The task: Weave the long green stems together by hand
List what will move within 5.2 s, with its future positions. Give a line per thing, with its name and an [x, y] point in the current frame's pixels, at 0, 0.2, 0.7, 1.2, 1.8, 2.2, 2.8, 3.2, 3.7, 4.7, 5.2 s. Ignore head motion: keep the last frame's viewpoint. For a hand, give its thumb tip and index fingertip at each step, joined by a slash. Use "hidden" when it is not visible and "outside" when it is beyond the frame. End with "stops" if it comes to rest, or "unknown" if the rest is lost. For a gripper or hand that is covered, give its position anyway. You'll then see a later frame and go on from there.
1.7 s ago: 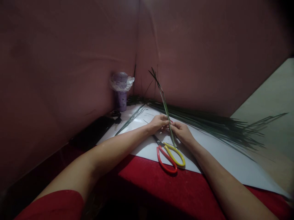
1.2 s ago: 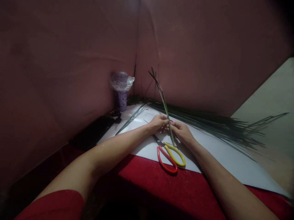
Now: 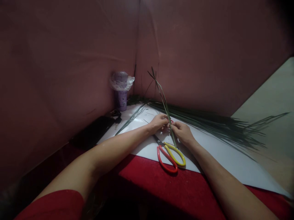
partly woven green leaf stems: [168, 114] [168, 113] [168, 114] [172, 115] [174, 117] [174, 118] [174, 118] [174, 118] stops

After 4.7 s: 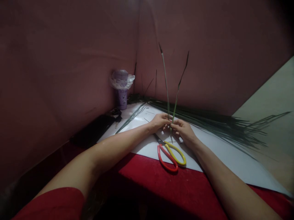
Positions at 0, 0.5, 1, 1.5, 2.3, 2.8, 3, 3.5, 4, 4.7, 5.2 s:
partly woven green leaf stems: [174, 117] [172, 117] [171, 116] [169, 115] stops
left hand: [172, 123]/[174, 120] [171, 123]/[173, 122] [172, 123]/[172, 123] [173, 123]/[171, 124] [170, 123]/[172, 124] [170, 125]/[173, 124] [170, 125]/[173, 124] [171, 125]/[172, 124] [171, 125]/[172, 125] [171, 125]/[171, 125] [170, 126]/[169, 125]

